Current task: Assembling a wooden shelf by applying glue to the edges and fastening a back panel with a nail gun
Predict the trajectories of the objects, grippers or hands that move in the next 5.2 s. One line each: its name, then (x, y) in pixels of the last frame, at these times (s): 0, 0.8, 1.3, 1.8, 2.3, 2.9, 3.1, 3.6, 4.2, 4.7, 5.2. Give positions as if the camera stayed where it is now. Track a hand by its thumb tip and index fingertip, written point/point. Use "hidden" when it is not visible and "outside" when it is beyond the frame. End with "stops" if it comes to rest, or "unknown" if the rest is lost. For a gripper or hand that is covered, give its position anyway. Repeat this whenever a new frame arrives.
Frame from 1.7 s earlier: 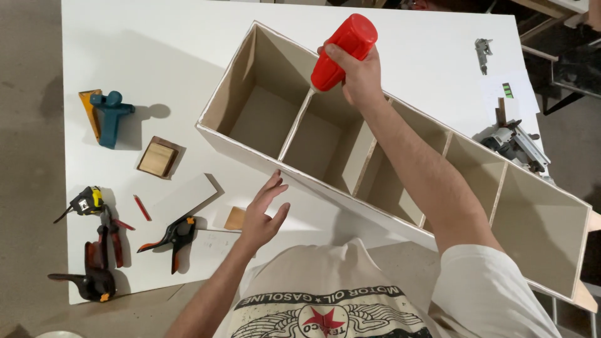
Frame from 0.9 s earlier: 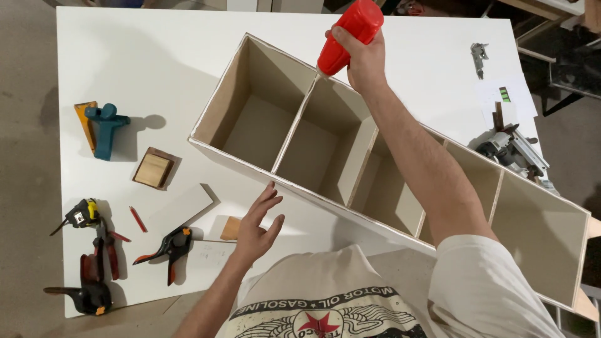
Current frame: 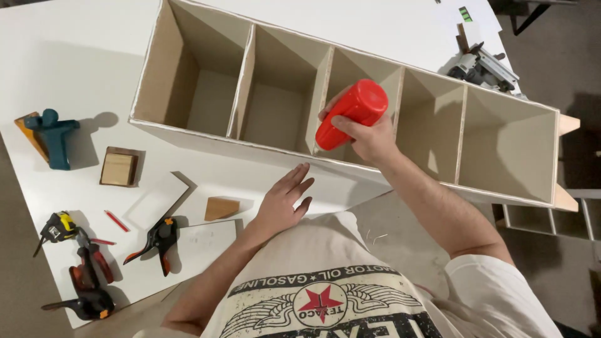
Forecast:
red glue bottle: (351, 115) (346, 115) (350, 91) (355, 64) (361, 35) (367, 8) outside (422, 20) (448, 148) (438, 145) (436, 145)
left hand: (311, 195)/(314, 178) (311, 193)/(314, 176) (311, 193)/(315, 177) (311, 193)/(315, 178) (310, 192)/(314, 178) (309, 193)/(312, 178) (307, 193)/(312, 178) (310, 195)/(314, 180) (369, 210)/(380, 192) (373, 206)/(383, 189) (373, 206)/(382, 189)
right hand: (327, 123)/(334, 103) (321, 125)/(329, 104) (327, 97)/(338, 77) (330, 66)/(347, 44) (345, 33)/(356, 18) (352, 4)/outside outside (402, 21)/(416, 1) (420, 150)/(435, 131) (413, 148)/(427, 129) (411, 146)/(426, 128)

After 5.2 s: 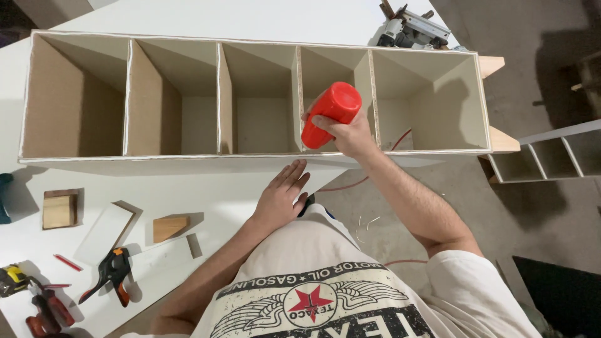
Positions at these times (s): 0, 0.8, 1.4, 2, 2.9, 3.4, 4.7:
red glue bottle: (331, 115) (331, 89) (330, 63) (327, 40) (324, 8) outside (422, 115)
left hand: (308, 191)/(310, 172) (307, 190)/(310, 173) (306, 190)/(310, 174) (300, 188)/(306, 176) (297, 185)/(303, 174) (297, 185)/(304, 175) (385, 184)/(390, 174)
right hand: (307, 123)/(316, 101) (309, 94)/(319, 74) (307, 64)/(321, 45) (312, 38)/(321, 27) (307, 4)/outside outside (401, 127)/(407, 108)

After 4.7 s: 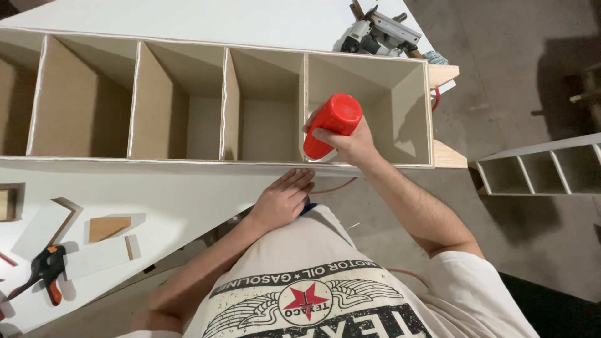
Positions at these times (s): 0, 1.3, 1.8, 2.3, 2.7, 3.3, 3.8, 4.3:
red glue bottle: (332, 126) (332, 106) (333, 85) (334, 63) (334, 50) (335, 26) (334, 12) (336, 13)
right hand: (309, 137)/(315, 117) (310, 109)/(319, 89) (311, 86)/(322, 65) (311, 65)/(325, 42) (317, 47)/(326, 35) (319, 23)/(328, 11) (317, 7)/outside (317, 11)/outside

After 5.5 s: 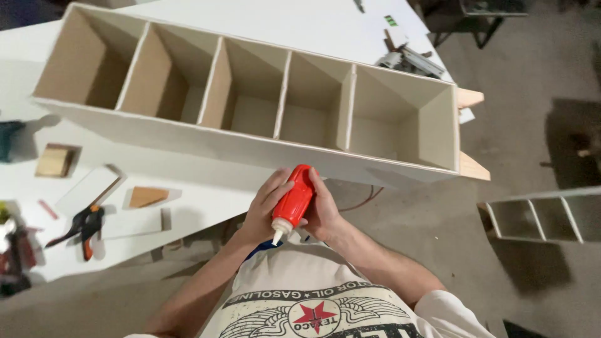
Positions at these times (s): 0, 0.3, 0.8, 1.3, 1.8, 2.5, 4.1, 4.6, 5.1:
red glue bottle: (293, 201) (251, 243) (98, 289) outside outside stops
left hand: (311, 223)/(296, 181) (269, 247)/(253, 231) (100, 270)/(74, 274) outside outside (57, 300)/(62, 298) outside (87, 307)/(81, 320) outside
right hand: (311, 169)/(287, 185) (263, 217)/(252, 253) (227, 239)/(234, 248) (207, 221)/(214, 223) (215, 214)/(218, 218) (260, 291)/(260, 300) outside unknown

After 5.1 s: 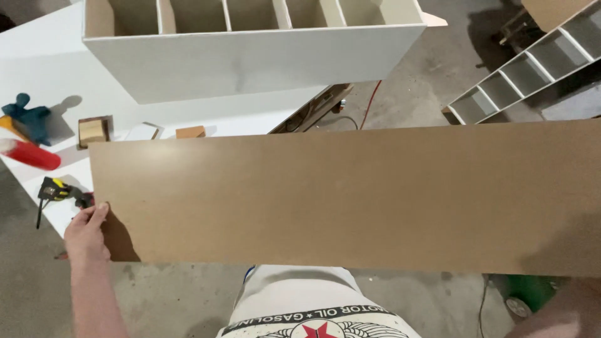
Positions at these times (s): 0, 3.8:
long brown back panel: (362, 199) (259, 3)
left hand: (105, 204)/(105, 210) outside

